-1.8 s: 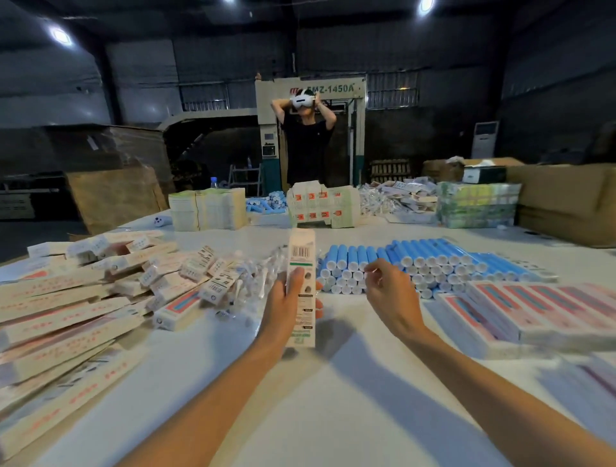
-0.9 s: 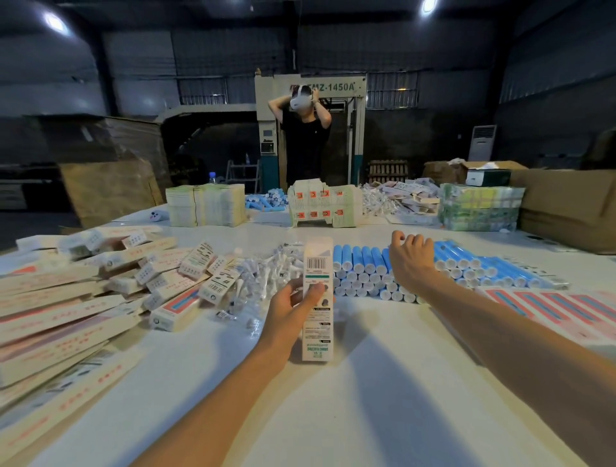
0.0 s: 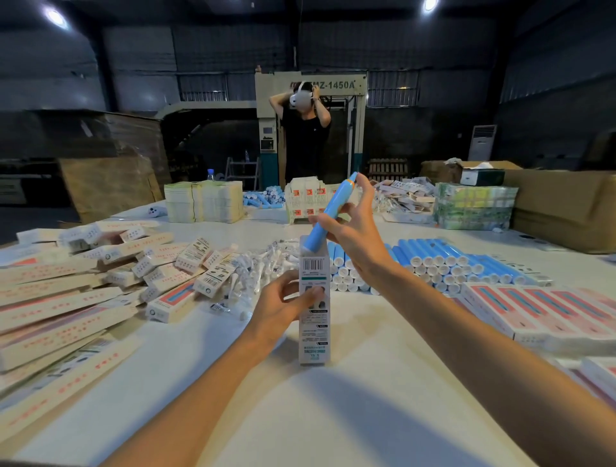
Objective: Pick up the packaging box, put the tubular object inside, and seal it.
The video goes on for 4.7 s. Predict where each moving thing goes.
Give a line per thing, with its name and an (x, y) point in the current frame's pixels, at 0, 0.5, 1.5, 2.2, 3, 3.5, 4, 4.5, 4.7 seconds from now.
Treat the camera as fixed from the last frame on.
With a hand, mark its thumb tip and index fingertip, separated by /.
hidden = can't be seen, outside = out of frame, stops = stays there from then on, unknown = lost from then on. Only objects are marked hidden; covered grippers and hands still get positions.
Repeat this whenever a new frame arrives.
white and pink packaging box: (314, 306) (306, 305) (292, 298) (309, 304) (310, 308) stops
blue tube: (330, 212) (319, 225) hidden hidden hidden hidden hidden hidden hidden
brush head in clear wrapper: hidden hidden (334, 255) (313, 229) hidden hidden hidden hidden hidden
left hand: (321, 288)/(313, 275) (313, 282)/(309, 272) (298, 276)/(286, 271) (320, 286)/(310, 276) (318, 281)/(302, 250) (318, 285)/(304, 255) (319, 284)/(302, 251) (322, 289)/(297, 253) (321, 291)/(295, 254)
right hand: (319, 217)/(353, 175) (308, 237)/(314, 199) (347, 260)/(344, 256) (304, 234)/(309, 214) (319, 277)/(316, 256) (332, 242)/(332, 234) (318, 248)/(315, 249) (315, 254)/(311, 252) (318, 256)/(313, 255)

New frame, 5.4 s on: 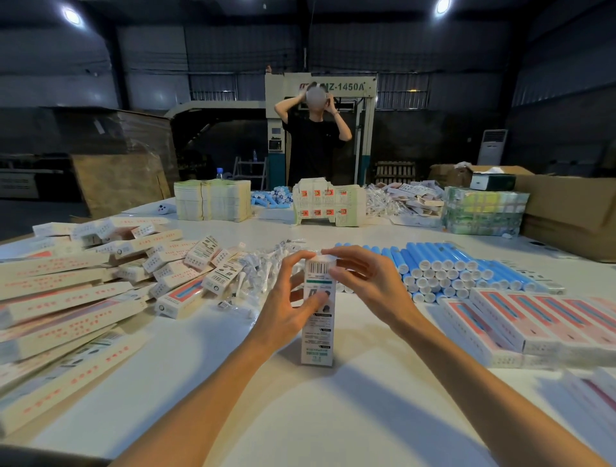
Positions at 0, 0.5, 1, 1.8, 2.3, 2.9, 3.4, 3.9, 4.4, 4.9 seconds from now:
white and pink packaging box: (319, 310) (317, 314) (330, 327) (471, 308) (482, 311) (495, 315) stops
white and pink packaging box: (72, 327) (72, 327) (72, 327) (72, 327) (72, 327) (72, 327) (70, 325) (315, 275) (319, 292) (328, 298)
left hand: (325, 292)/(312, 256) (326, 290)/(314, 256) (328, 292)/(311, 264) (330, 323)/(345, 322) (329, 329)/(342, 330) (170, 295)/(166, 280) (140, 293)/(118, 288) (307, 258)/(314, 264) (316, 274)/(318, 275) (327, 283)/(330, 284)
right hand: (333, 270)/(328, 254) (331, 267)/(324, 258) (332, 299)/(317, 297) (461, 306)/(469, 301) (435, 292)/(450, 287) (343, 318)/(333, 320) (337, 320)/(326, 324) (389, 257)/(387, 247) (417, 261)/(418, 247) (382, 221)/(376, 216)

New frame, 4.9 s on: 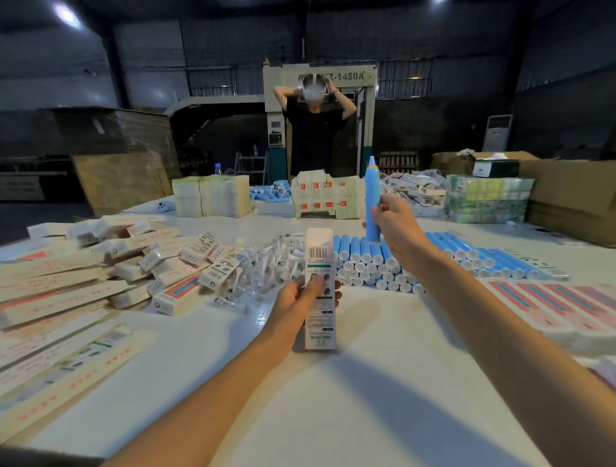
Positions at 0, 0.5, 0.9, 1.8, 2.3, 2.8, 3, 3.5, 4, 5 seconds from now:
white and pink packaging box: (320, 292) (319, 297) (308, 293) (265, 283) (307, 289) (320, 297) (318, 297) (318, 297) (319, 300) (317, 303)
blue tube: (372, 200) (337, 211) hidden hidden hidden hidden hidden hidden hidden hidden
brush head in clear wrapper: hidden hidden hidden hidden (355, 235) (324, 223) (317, 232) hidden hidden hidden
left hand: (321, 277)/(325, 277) (322, 278)/(327, 279) (307, 273)/(317, 274) (260, 265)/(270, 266) (313, 278)/(311, 271) (329, 285)/(327, 275) (328, 284)/(325, 275) (328, 282)/(303, 240) (330, 285)/(312, 247) (335, 292)/(311, 246)
right hand: (377, 211)/(371, 207) (330, 217)/(344, 178) (320, 237)/(321, 238) (296, 275)/(295, 261) (348, 239)/(358, 209) (320, 228)/(325, 204) (314, 235)/(318, 227) (330, 266)/(332, 242) (327, 260)/(328, 251) (324, 239)/(322, 240)

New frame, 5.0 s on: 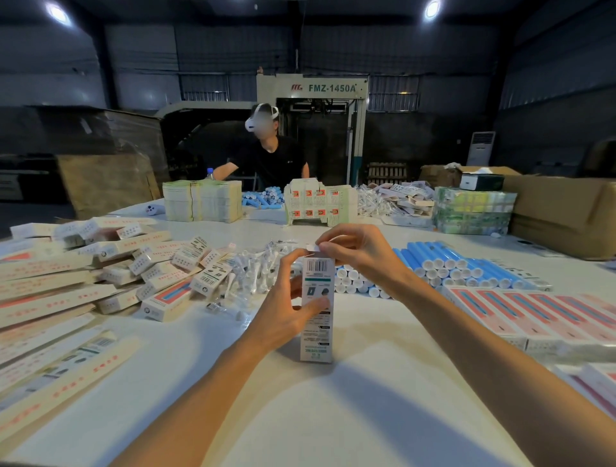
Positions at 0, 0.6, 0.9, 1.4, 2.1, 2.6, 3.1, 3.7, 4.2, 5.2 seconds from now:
white and pink packaging box: (317, 308) (316, 308) (316, 307) (317, 309) (337, 300) (518, 250) (562, 302) (574, 304) stops
white and pink packaging box: (64, 380) (64, 380) (64, 380) (64, 380) (64, 380) (64, 380) (64, 380) (64, 380) (64, 380) (136, 351)
left hand: (331, 298)/(308, 251) (330, 294)/(300, 252) (331, 293)/(306, 248) (326, 296)/(312, 258) (326, 289)/(303, 256) (344, 341)/(355, 346) (345, 348)/(355, 356) (336, 342)/(347, 347) (331, 324)/(342, 327) (172, 329)/(124, 297)
right hand: (322, 245)/(319, 246) (319, 254)/(314, 254) (325, 262)/(314, 251) (329, 267)/(325, 259) (334, 284)/(320, 289) (511, 253)/(526, 258) (561, 299)/(584, 296) (410, 257)/(413, 257) (415, 278)/(414, 289) (364, 309)/(354, 307)

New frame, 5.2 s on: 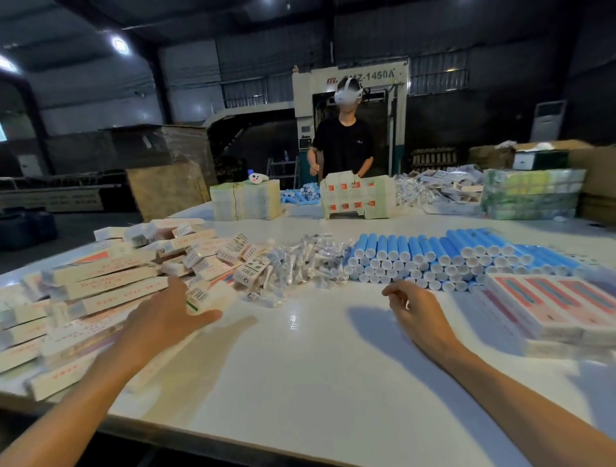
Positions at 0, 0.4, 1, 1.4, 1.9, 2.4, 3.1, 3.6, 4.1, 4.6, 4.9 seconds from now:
white and pink packaging box: (183, 323) (289, 284) (317, 285) (312, 287) (316, 294) (312, 289) (247, 283) (254, 288) (336, 298) (347, 301) (343, 299)
blue tube: hidden hidden hidden (442, 230) (350, 206) (324, 232) hidden hidden hidden hidden hidden
brush head in clear wrapper: hidden hidden hidden hidden hidden hidden hidden hidden (393, 214) (351, 229) hidden
left hand: (218, 312)/(179, 285) (313, 249)/(302, 254) (321, 269)/(319, 259) (329, 270)/(323, 258) (336, 270)/(330, 255) (329, 263)/(325, 250) (264, 257)/(260, 252) (275, 262)/(274, 256) (358, 270)/(349, 258) (367, 271)/(359, 258) (362, 269)/(355, 259)
right hand: (396, 297)/(386, 295) (412, 273)/(403, 269) (455, 245)/(457, 236) (455, 243)/(461, 234) (341, 209)/(362, 179) (319, 240)/(323, 220) (319, 272)/(322, 265) (342, 278)/(334, 267) (388, 216)/(404, 195) (354, 235)/(352, 211) (362, 242)/(355, 233)

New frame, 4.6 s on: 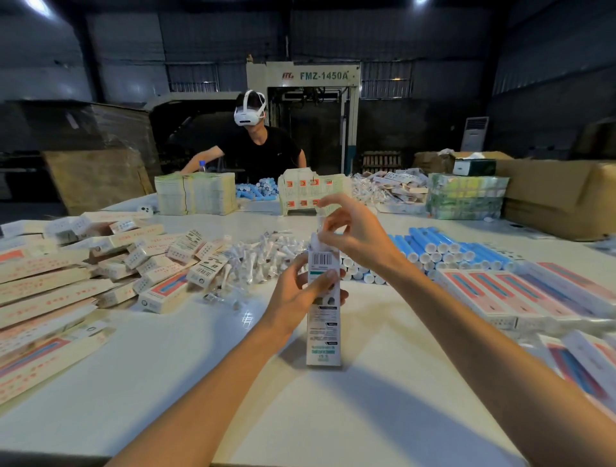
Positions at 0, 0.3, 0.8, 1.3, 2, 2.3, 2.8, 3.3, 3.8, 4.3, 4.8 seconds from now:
white and pink packaging box: (323, 303) (320, 302) (320, 302) (318, 303) (318, 304) (318, 305) (320, 305) (315, 303) (312, 303) (334, 282) (522, 271)
left hand: (334, 270)/(325, 257) (329, 268)/(322, 258) (331, 266)/(318, 245) (328, 265)/(317, 244) (330, 266)/(315, 242) (332, 269)/(311, 242) (349, 295)/(307, 250) (344, 291)/(305, 243) (331, 283)/(298, 249) (316, 272)/(307, 249) (332, 313)/(343, 315)
right hand: (321, 234)/(319, 209) (329, 241)/(322, 232) (333, 261)/(327, 242) (334, 254)/(325, 248) (329, 241)/(328, 239) (329, 243)/(326, 242) (329, 250)/(326, 246) (323, 263)/(317, 245) (320, 265)/(318, 244) (331, 270)/(319, 274) (516, 264)/(531, 264)

